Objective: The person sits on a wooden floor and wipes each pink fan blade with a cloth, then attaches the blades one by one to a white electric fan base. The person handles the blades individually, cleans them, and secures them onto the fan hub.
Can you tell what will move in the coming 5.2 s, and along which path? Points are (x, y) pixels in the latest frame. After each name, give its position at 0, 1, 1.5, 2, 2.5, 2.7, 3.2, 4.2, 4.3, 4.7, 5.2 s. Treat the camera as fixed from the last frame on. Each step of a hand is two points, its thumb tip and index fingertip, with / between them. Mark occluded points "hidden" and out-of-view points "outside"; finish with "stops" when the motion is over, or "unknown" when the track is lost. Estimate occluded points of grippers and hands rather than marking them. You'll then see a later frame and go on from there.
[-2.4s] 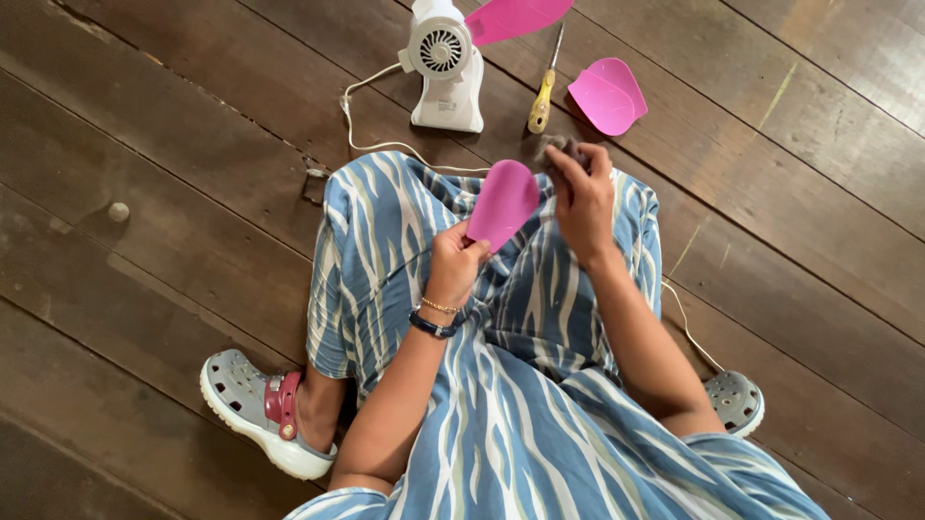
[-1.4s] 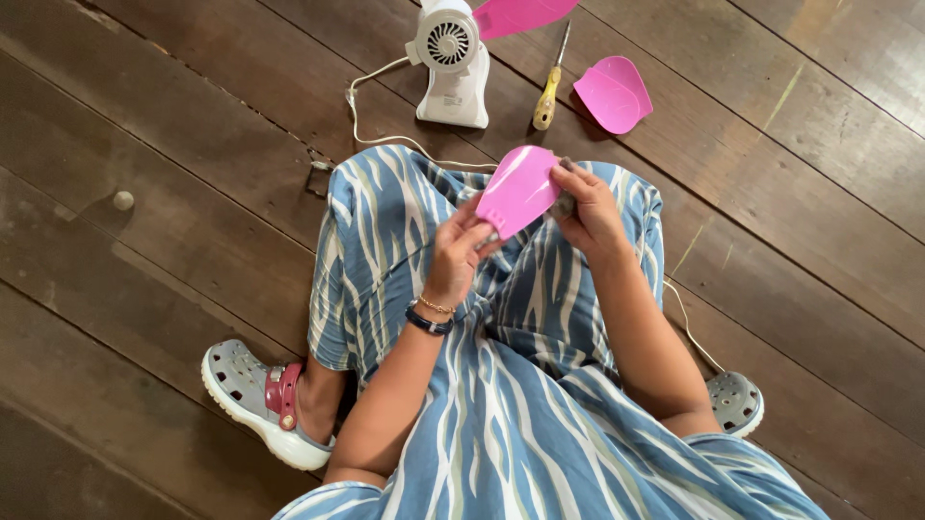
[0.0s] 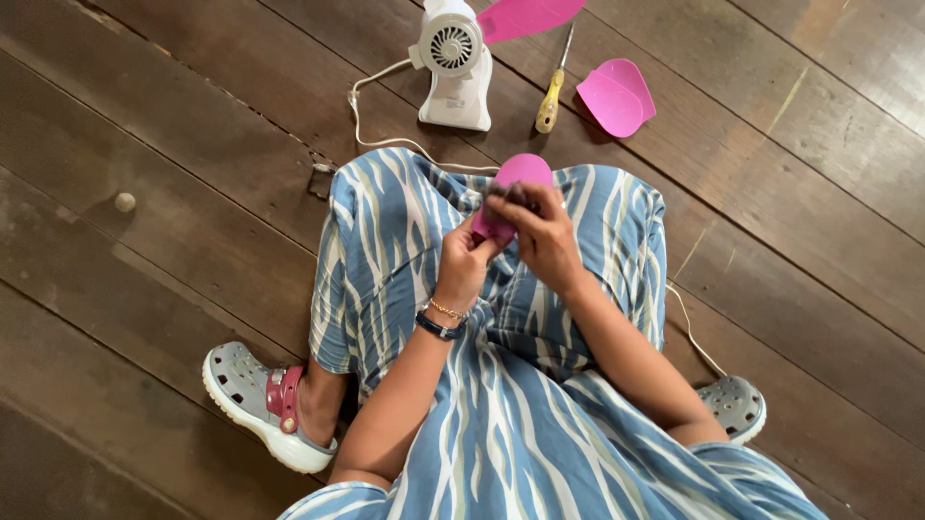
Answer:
pink fan blade: (516, 185) (498, 192) (494, 194) (497, 185) (492, 189) (496, 195) (514, 176) (497, 202) (507, 194) (497, 184) (493, 194)
gray-brown cloth: (504, 202) (554, 152) (536, 165) (498, 203) (506, 195) (507, 189) (487, 201) (529, 157) (554, 138) (499, 213) (517, 194)
left hand: (500, 236)/(505, 214) (464, 219)/(481, 215) (462, 218)/(482, 212) (463, 221)/(480, 212) (470, 220)/(485, 210) (474, 222)/(488, 212) (491, 230)/(496, 213) (483, 226)/(486, 207) (480, 226)/(486, 208) stops
right hand: (518, 223)/(493, 201) (553, 174)/(550, 146) (540, 180)/(529, 160) (503, 230)/(485, 204) (513, 213)/(501, 188) (503, 216)/(490, 190) (498, 227)/(479, 204) (524, 184)/(510, 159) (548, 161)/(537, 133) (503, 237)/(485, 216) (514, 216)/(507, 194)

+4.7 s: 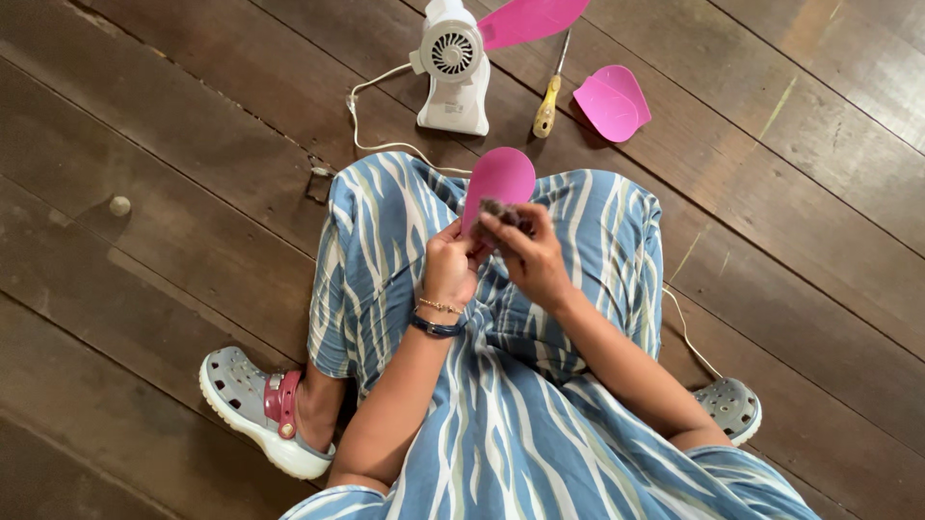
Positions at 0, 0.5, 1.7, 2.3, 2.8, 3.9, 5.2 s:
pink fan blade: (497, 188) (494, 198) (495, 213) (501, 207) (509, 205) (484, 195) outside
gray-brown cloth: (500, 217) (517, 198) (532, 178) (547, 165) (558, 149) (519, 173) (549, 168)
white electric fan: (452, 61) (452, 61) (452, 61) (452, 61) (452, 61) (452, 61) (449, 84)
left hand: (472, 230)/(480, 210) (475, 230)/(483, 214) (479, 239)/(482, 224) (483, 236)/(486, 218) (486, 237)/(491, 218) (467, 224)/(474, 211) (497, 119)/(402, 29)
right hand: (503, 240)/(486, 219) (514, 219)/(508, 198) (530, 204)/(517, 181) (539, 194)/(526, 169) (552, 174)/(541, 146) (528, 198)/(508, 171) outside

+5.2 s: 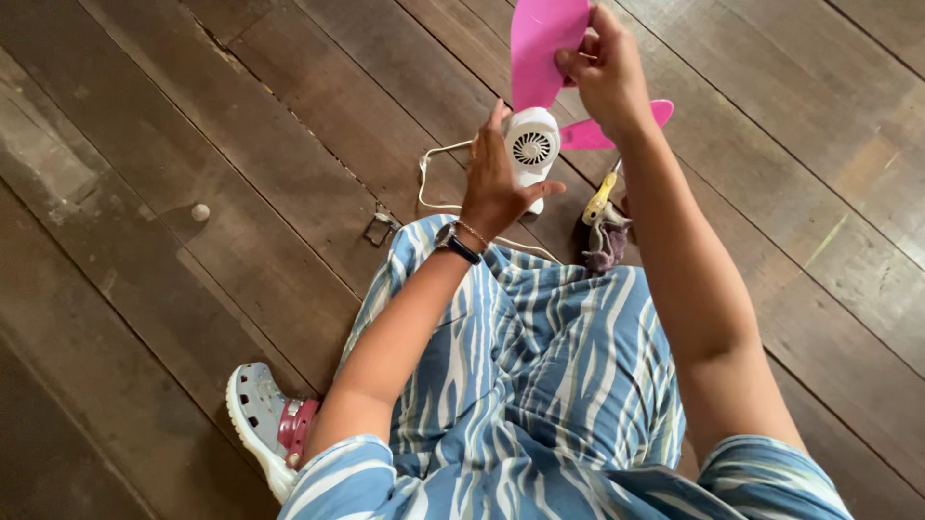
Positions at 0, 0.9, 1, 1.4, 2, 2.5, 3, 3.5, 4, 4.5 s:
pink fan blade: (543, 46) (599, 56) (610, 67) (617, 79) (614, 82) (613, 83) (613, 96) (587, 146) (579, 151) (575, 151)
left hand: (563, 190)/(500, 106) (537, 168)/(533, 110) (535, 168)/(536, 110) (527, 162)/(540, 106) (527, 164)/(538, 108) (528, 164)/(537, 109) (529, 160)/(544, 108) (544, 167)/(558, 97) (541, 158)/(542, 110) (541, 156)/(544, 110)
right hand: (556, 53)/(556, 22) (605, 70)/(609, 49) (610, 81)/(615, 64) (612, 92)/(618, 78) (610, 97)/(617, 86) (608, 99)/(614, 89) (608, 96)/(638, 62) (589, 143)/(591, 136) (570, 149)/(587, 146) (574, 146)/(578, 143)

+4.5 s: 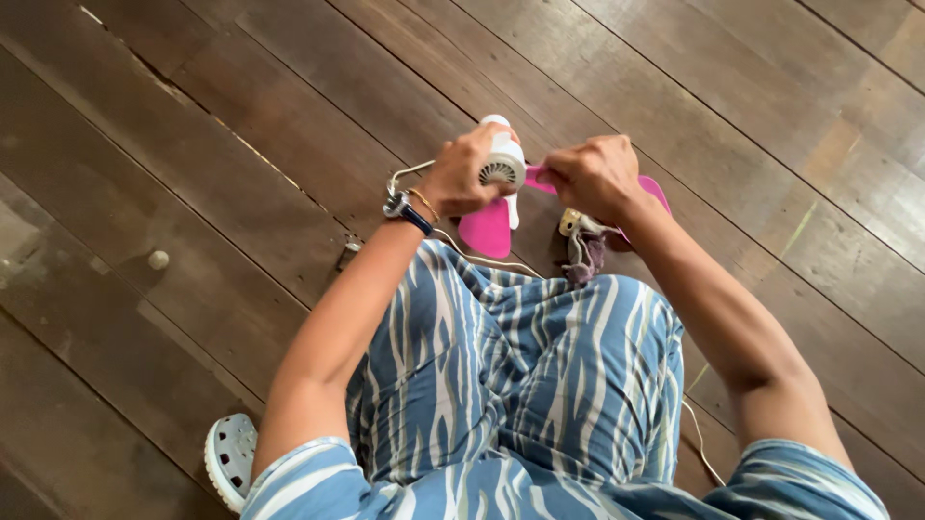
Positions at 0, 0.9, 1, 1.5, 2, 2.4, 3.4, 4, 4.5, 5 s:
pink fan blade: (549, 178) (583, 151) stops
pink fan blade: (645, 237) (645, 237) (645, 237) (644, 207) (662, 197) (592, 227) (574, 305) (566, 312) (559, 308) (568, 290)
gray-brown cloth: (584, 254) (584, 254) (584, 254) (584, 254) (584, 254) (595, 220) (592, 254) (571, 272) (556, 288) (543, 297)
left hand: (515, 189)/(513, 141) (517, 176)/(487, 122) (525, 183)/(509, 149) (595, 232)/(607, 212) (617, 212)/(605, 189) (553, 238)/(553, 241) (548, 322)/(557, 317) (545, 327)/(553, 321) (532, 326)/(542, 312) (530, 324)/(539, 312)
right hand: (547, 175)/(551, 172) (653, 153)/(663, 133) (675, 176)/(683, 164) (650, 230)/(658, 205) (664, 207)/(660, 197) (601, 230)/(604, 204) (605, 271)/(592, 259) (589, 288)/(570, 274) (578, 313)/(547, 292) (562, 321)/(531, 305)

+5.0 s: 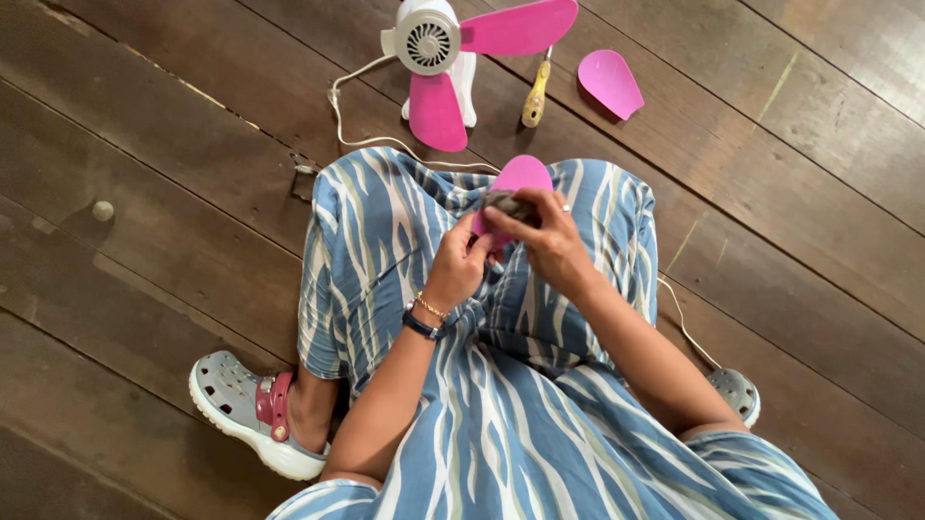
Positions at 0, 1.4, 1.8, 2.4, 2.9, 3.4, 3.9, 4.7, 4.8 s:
pink fan blade: (516, 192) (497, 202) (492, 196) (491, 194) (496, 196) (490, 196) (508, 192) (501, 223) (506, 217)
gray-brown cloth: (506, 208) (503, 218) (513, 202) (542, 180) (567, 163) (519, 196) (495, 218) (515, 185) (533, 167)
left hand: (490, 237)/(499, 223) (465, 218)/(488, 225) (468, 215)/(484, 223) (459, 215)/(477, 228) (461, 217)/(479, 230) (460, 218)/(479, 231) (480, 228)/(496, 226) (486, 237)/(496, 235) (484, 237)/(496, 236)
right hand: (523, 229)/(486, 216) (521, 235)/(488, 221) (531, 226)/(503, 207) (553, 205)/(530, 186) (574, 195)/(546, 166) (535, 216)/(507, 200) (514, 241)/(480, 222) (524, 209)/(497, 185) (536, 189)/(515, 165)

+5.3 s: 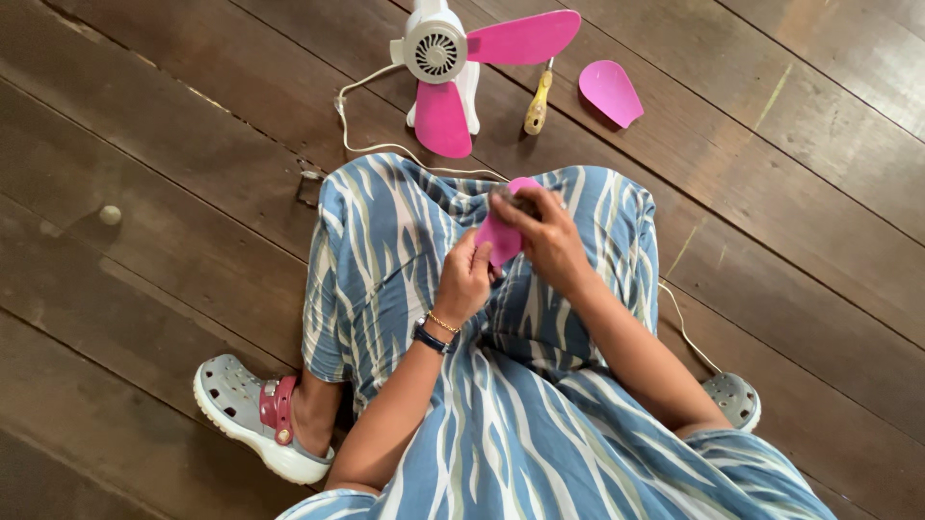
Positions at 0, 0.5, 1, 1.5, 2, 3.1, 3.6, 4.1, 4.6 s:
pink fan blade: (504, 227) (514, 205) (503, 209) (506, 207) (489, 205) (500, 199) (496, 210) (512, 217) (502, 219)
gray-brown cloth: (509, 202) (494, 233) (541, 178) (568, 172) (526, 200) (494, 230) (540, 180) (557, 162) (527, 189)
left hand: (489, 241)/(498, 244) (483, 239)/(497, 233) (481, 235)/(493, 231) (477, 233)/(492, 231) (464, 225)/(485, 239) (467, 227)/(485, 236) (471, 230)/(486, 239) (482, 234)/(493, 234) (479, 234)/(490, 239)
right hand: (520, 231)/(495, 200) (521, 257)/(482, 233) (555, 209)/(529, 178) (576, 199)/(551, 168) (551, 224)/(513, 202) (513, 256)/(479, 230) (550, 204)/(525, 183) (557, 196)/(537, 160) (543, 213)/(513, 184)

